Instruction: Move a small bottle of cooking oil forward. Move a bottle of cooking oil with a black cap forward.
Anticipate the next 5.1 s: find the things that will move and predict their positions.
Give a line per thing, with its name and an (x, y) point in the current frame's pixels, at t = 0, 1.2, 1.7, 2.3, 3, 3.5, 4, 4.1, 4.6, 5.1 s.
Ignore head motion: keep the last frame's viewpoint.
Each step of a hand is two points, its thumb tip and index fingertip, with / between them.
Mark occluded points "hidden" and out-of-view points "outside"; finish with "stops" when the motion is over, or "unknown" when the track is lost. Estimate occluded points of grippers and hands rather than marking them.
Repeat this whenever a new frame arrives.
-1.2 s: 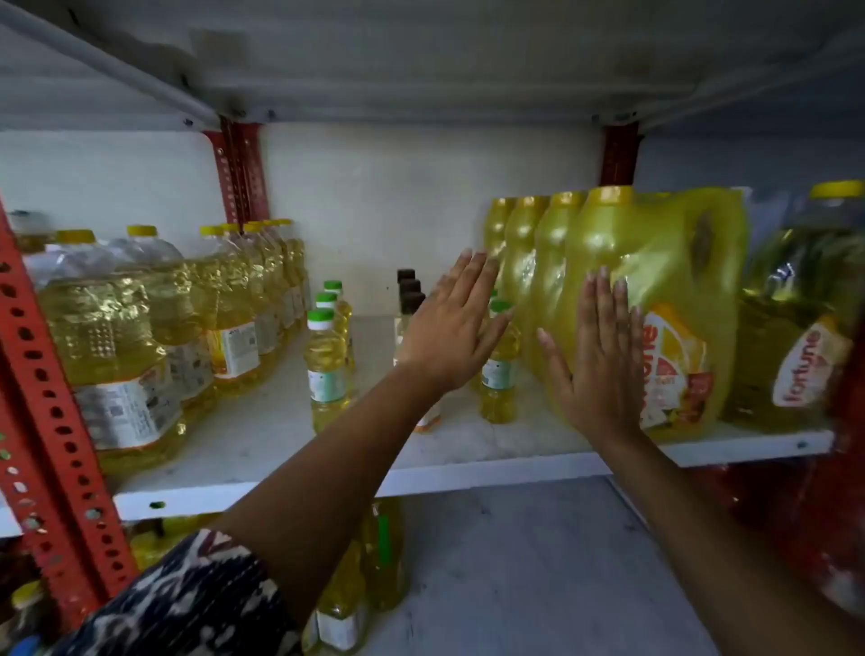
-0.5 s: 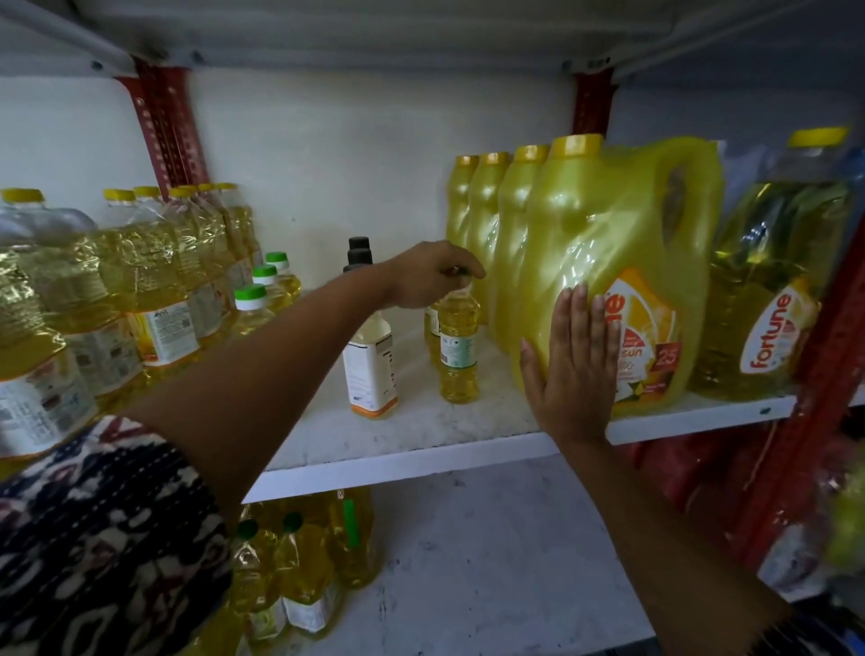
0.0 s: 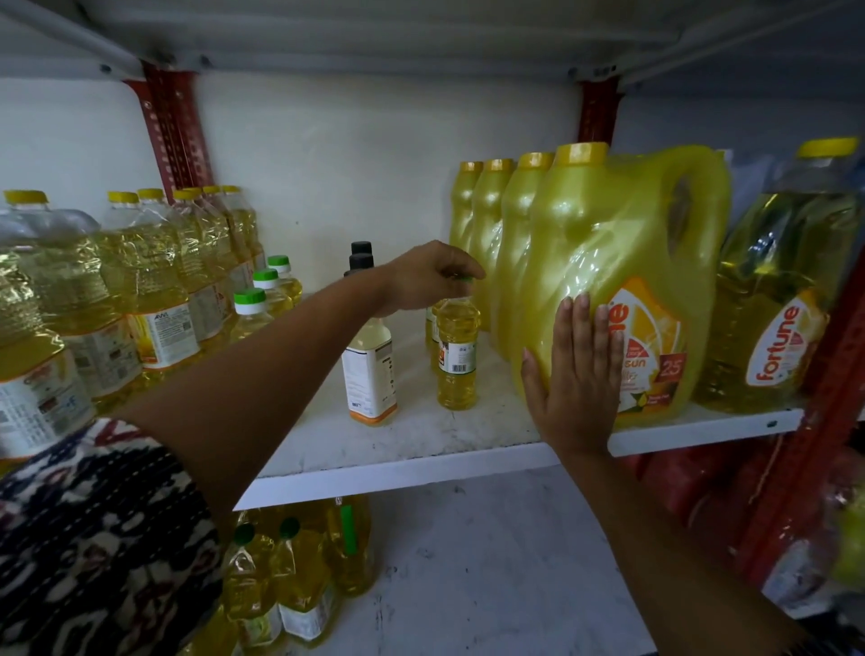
small green-capped oil bottle: (457, 346) (476, 365) (481, 376) stops
black-capped oil bottle with white label: (369, 354) (369, 354) (369, 354) (368, 355) (370, 351) (368, 351) (368, 362) (370, 370) (368, 381) (368, 380)
left hand: (474, 288)/(482, 277) (500, 303)/(491, 277) (505, 321)/(502, 286) (357, 276)/(373, 263) (372, 284)/(371, 265) (376, 284)/(365, 258) (376, 298)/(372, 274) (375, 303)/(373, 277) (377, 309)/(370, 276) (248, 269)/(249, 249)

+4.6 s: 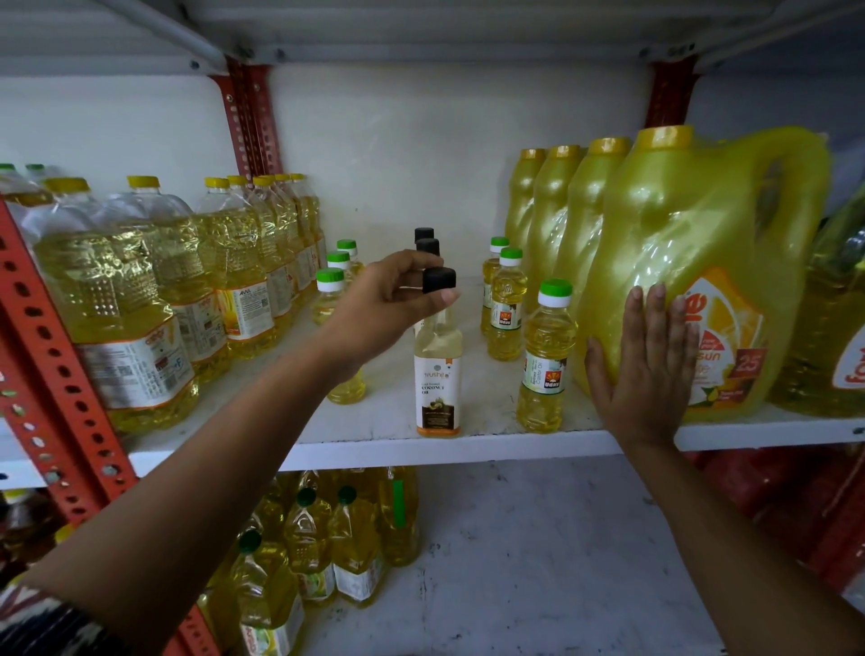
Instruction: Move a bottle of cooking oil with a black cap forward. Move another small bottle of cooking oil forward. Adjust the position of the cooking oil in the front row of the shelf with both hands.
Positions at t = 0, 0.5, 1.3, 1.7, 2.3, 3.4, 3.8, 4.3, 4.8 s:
small green-capped oil bottle: (339, 338) (339, 338) (344, 338) (335, 345) (313, 363) stops
left hand: (454, 289)/(445, 258) (334, 249)/(332, 231) (352, 272)/(330, 251) (342, 279)/(334, 254) (325, 291)/(306, 258) (337, 412)/(293, 392) (339, 413)/(293, 392) (453, 437)/(395, 390) (459, 424)/(400, 382)
right hand: (601, 336)/(651, 289) (601, 338)/(650, 290) (601, 338)/(651, 291) (601, 337)/(649, 289) (600, 338)/(648, 291) (513, 413)/(551, 399) (514, 411)/(553, 400) (510, 406)/(586, 372) (512, 407)/(580, 372)

